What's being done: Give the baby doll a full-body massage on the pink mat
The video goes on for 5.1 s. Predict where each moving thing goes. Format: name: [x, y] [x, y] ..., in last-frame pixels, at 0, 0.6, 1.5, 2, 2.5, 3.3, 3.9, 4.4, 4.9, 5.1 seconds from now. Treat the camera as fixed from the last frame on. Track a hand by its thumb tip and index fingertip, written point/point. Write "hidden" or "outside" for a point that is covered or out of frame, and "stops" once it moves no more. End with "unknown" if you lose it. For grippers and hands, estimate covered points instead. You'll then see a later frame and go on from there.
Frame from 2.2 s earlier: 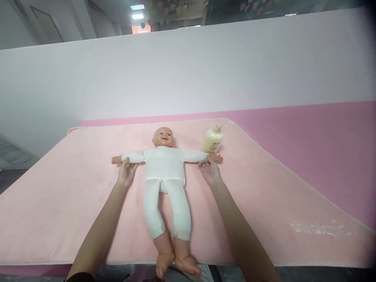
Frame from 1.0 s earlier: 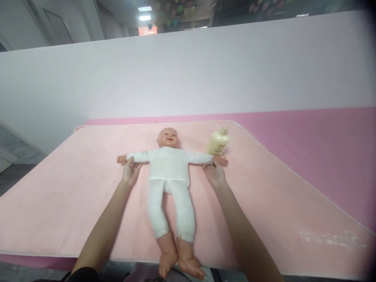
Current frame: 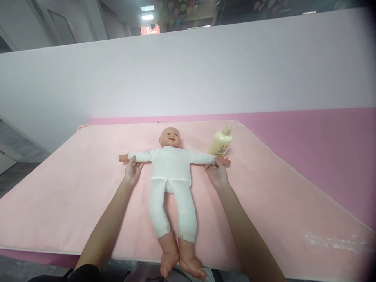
right hand: [214, 159]/[212, 158] [214, 159]/[213, 158] [214, 157]/[214, 158] [214, 156]/[216, 159] [215, 157]/[215, 160] [214, 159]/[212, 159] [205, 157]/[208, 160] [209, 156]/[209, 161] stops

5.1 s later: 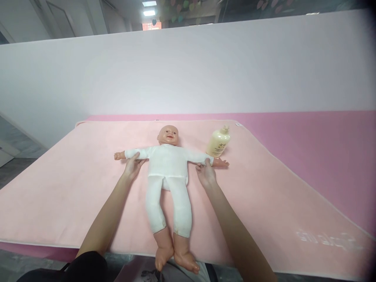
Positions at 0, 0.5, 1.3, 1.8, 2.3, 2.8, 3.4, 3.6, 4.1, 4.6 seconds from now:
left hand: [140, 153]/[140, 151] [140, 153]/[139, 151] [143, 153]/[142, 152] [148, 155]/[136, 147] [147, 154]/[137, 147] unknown
right hand: [207, 155]/[205, 158] [205, 156]/[203, 156] [198, 154]/[201, 159] [197, 156]/[201, 157] [198, 156]/[201, 158] [199, 158]/[203, 159] [206, 158]/[215, 157] [206, 158]/[216, 155] [207, 157]/[213, 156] [206, 157]/[211, 158]

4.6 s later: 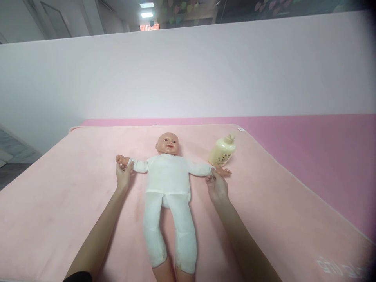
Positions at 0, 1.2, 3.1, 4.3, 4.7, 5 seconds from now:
right hand: [210, 169]/[214, 169] [211, 169]/[214, 169] [216, 177]/[219, 175] stops

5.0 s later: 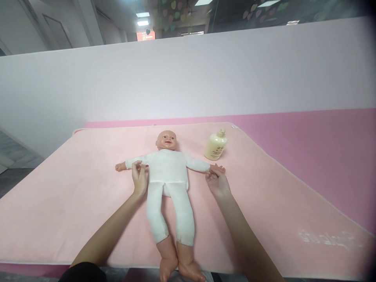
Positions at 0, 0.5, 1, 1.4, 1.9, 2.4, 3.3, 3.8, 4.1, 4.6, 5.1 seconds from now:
left hand: [143, 165]/[142, 163] [142, 166]/[141, 164] [147, 169]/[148, 167] [149, 169]/[151, 168] [151, 169]/[154, 168] [150, 169]/[154, 166] [150, 169]/[152, 166] [150, 169]/[151, 165] [150, 169]/[152, 165] [149, 168]/[151, 166] [140, 164]/[139, 161]
right hand: [211, 169]/[215, 167] [198, 169]/[201, 168] [202, 170]/[204, 169] [201, 170]/[204, 169] [201, 171]/[203, 169] [200, 171]/[203, 170] [200, 171]/[203, 170] [200, 171]/[203, 170] [201, 171]/[203, 170] [201, 171]/[203, 171] [198, 168]/[202, 167]

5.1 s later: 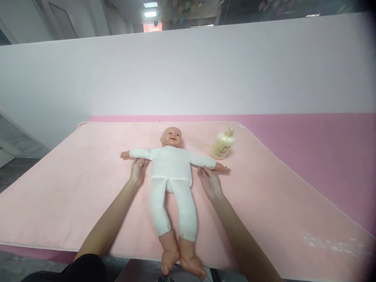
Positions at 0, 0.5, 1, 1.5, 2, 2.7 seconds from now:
left hand: [144, 159]/[143, 157] [156, 197]/[147, 182] [179, 259]/[157, 211] [131, 227]/[129, 205] [146, 174]/[147, 173] [149, 158]/[151, 157]

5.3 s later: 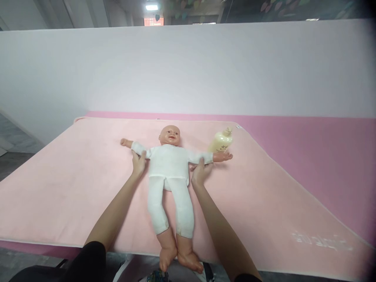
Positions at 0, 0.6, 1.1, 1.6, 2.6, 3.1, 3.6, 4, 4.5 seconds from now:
left hand: [146, 152]/[141, 146] [141, 149]/[140, 148] [152, 149]/[153, 142] [153, 153]/[152, 146] [151, 146]/[154, 150] [153, 143]/[152, 153] [151, 157]/[151, 153] [152, 144]/[150, 152] [154, 152]/[154, 149]

